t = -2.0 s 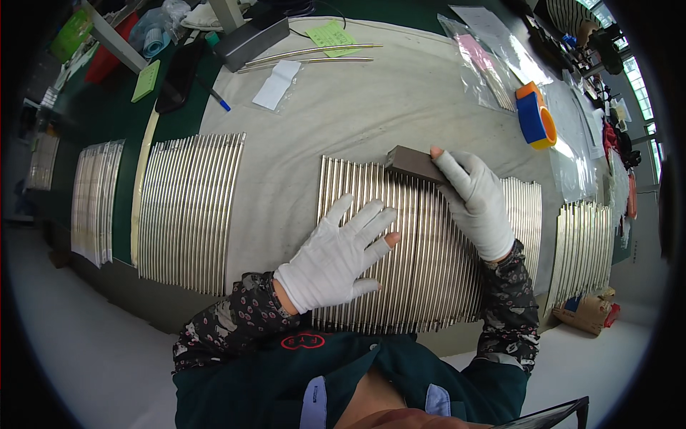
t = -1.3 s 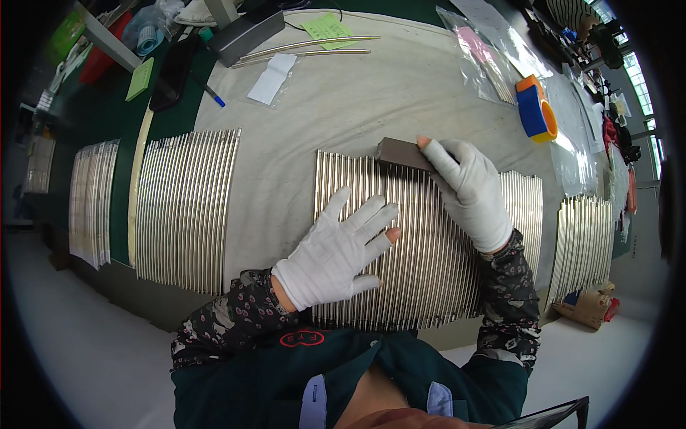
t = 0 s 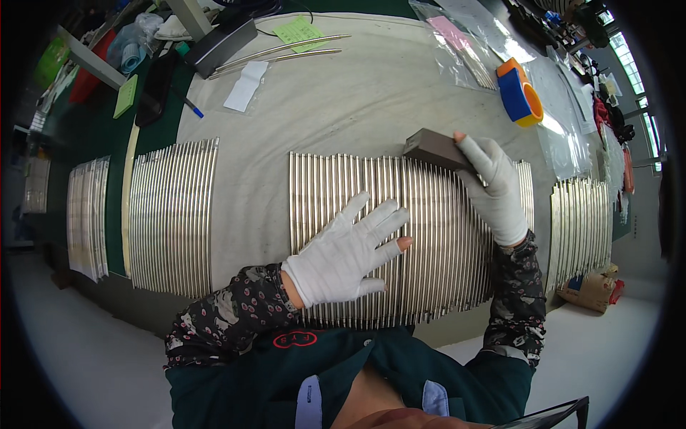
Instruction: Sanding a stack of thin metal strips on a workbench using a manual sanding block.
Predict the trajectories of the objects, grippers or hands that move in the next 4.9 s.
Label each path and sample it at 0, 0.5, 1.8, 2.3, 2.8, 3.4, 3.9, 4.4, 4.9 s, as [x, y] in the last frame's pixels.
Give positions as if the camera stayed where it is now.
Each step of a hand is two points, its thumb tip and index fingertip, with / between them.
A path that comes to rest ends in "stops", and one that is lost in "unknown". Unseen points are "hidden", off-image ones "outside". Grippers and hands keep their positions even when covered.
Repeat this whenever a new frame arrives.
dark brown sanding block: [438, 151] [524, 168] [514, 207] [476, 277] [468, 275] [466, 271] [464, 269] [497, 205] [484, 171]
thin shiny metal rod: hidden hidden hidden hidden [436, 227] [442, 225] [466, 220] [454, 225] [448, 224]
wide row of shiny metal rods: [407, 241] [415, 240] [422, 235] stops
left hand: [380, 289]/[402, 243] [414, 290]/[441, 247] [426, 165]/[432, 144] [429, 158]/[433, 146] [435, 155]/[436, 145] [443, 146]/[434, 138] [477, 202]/[475, 193] [465, 204]/[460, 192] [459, 207]/[459, 192]
right hand: [463, 169]/[458, 130] [528, 194]/[552, 160] [510, 220]/[538, 193] [444, 298]/[494, 255] [439, 295]/[480, 258] [438, 288]/[478, 256] [437, 288]/[477, 256] [481, 218]/[513, 189] [466, 194]/[486, 162]

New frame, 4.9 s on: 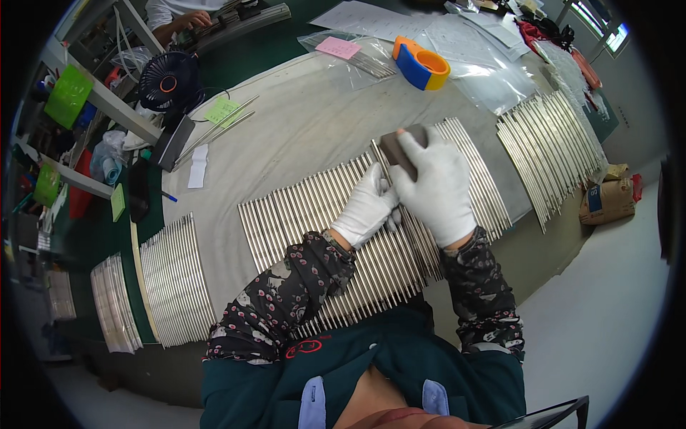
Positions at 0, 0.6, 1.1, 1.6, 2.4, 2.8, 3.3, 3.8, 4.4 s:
dark brown sanding block: [403, 150] [427, 140] [404, 143] [387, 153] [416, 150] [400, 158] [415, 137] [469, 188] [398, 161]
left hand: [404, 192]/[400, 179] [402, 193]/[399, 183] [404, 192]/[397, 183] [381, 165]/[381, 167] [406, 189]/[397, 180] [406, 185]/[400, 176] [406, 190]/[399, 180] [388, 184]/[358, 149] [419, 261]/[425, 218]
right hand: [396, 177]/[401, 141] [416, 158]/[426, 128] [397, 163]/[400, 126] [381, 176]/[379, 137] [409, 172]/[415, 142] [397, 180]/[397, 140] [405, 159]/[411, 122] [461, 203]/[474, 168] [397, 182]/[397, 145]

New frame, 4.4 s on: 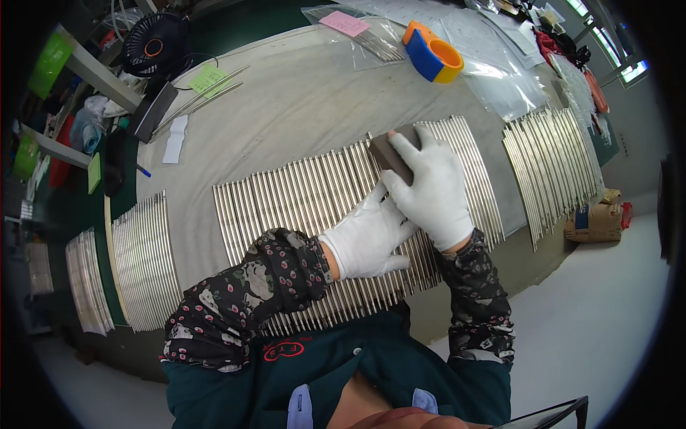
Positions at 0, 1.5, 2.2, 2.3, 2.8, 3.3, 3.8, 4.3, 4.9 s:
dark brown sanding block: [396, 153] [462, 265] [456, 259] [455, 258] [455, 258] [402, 168] [406, 158] [403, 166] [467, 202]
thin shiny metal rod: hidden hidden hidden [412, 204] [412, 201] [417, 212] [397, 131] [396, 134] hidden
left hand: [404, 263]/[416, 218] [381, 145]/[386, 131] [380, 143]/[380, 135] [378, 139]/[375, 131] [389, 124]/[386, 126] [389, 128]/[387, 130] [393, 131]/[390, 130] [391, 128]/[389, 125] [388, 134]/[383, 122]
right hand: [392, 176]/[397, 136] [434, 295]/[470, 248] [431, 288]/[460, 243] [430, 288]/[459, 243] [431, 288]/[460, 243] [395, 192]/[410, 151] [398, 179]/[404, 142] [405, 182]/[416, 144] [454, 219]/[473, 183]

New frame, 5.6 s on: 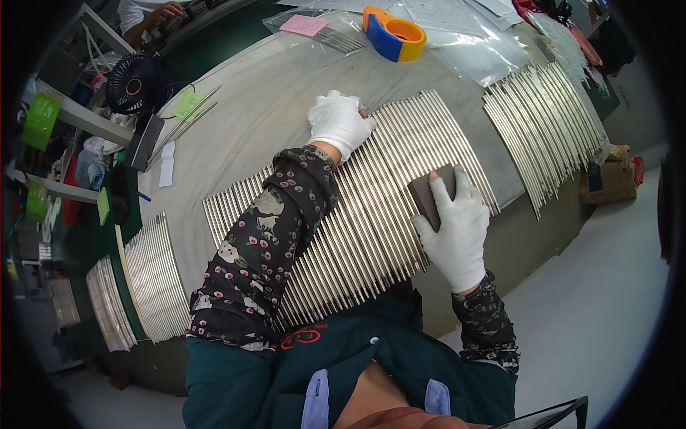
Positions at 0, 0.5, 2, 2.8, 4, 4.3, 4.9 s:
dark brown sanding block: [433, 195] [432, 192] [435, 195] [441, 144] [503, 187] [505, 165] [503, 149]
left hand: [371, 124]/[359, 119] [370, 122]/[355, 116] [388, 104]/[383, 107] [380, 105]/[377, 108] [426, 226]/[440, 178] [427, 227]/[440, 181] [390, 140]/[390, 95]
right hand: [420, 221]/[435, 177] [418, 217]/[433, 174] [420, 218]/[439, 177] [423, 164]/[436, 128] [494, 198]/[513, 167] [501, 175]/[512, 148] [518, 146]/[500, 135]

